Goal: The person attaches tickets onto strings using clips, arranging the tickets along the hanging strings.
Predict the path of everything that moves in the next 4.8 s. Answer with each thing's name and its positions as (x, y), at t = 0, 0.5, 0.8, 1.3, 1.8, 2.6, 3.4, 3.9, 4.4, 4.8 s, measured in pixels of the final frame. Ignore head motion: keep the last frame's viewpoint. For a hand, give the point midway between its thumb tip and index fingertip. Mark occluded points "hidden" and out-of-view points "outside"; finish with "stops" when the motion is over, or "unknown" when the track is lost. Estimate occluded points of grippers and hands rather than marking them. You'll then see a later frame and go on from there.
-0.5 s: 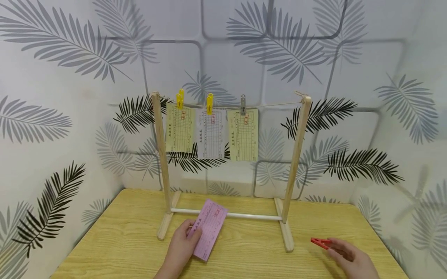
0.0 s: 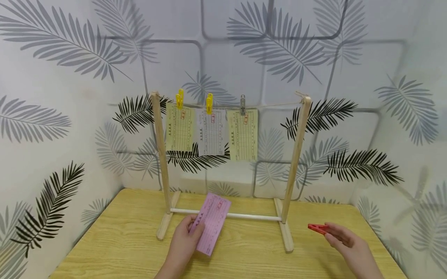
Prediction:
pink ticket: (211, 223) (215, 215) (219, 211) (227, 203) (236, 193) (254, 173) (264, 155) (273, 147) (273, 144) (274, 143)
red clip: (318, 229) (315, 213) (313, 202) (311, 176) (308, 155) (295, 113) (285, 95) (282, 95) (281, 98) (280, 101)
left hand: (207, 215) (210, 207) (213, 203) (221, 197) (231, 188) (247, 171) (257, 155) (264, 148) (263, 145) (264, 144)
right hand: (318, 219) (315, 204) (314, 193) (311, 171) (307, 147) (293, 110) (282, 92) (278, 91) (277, 92) (276, 95)

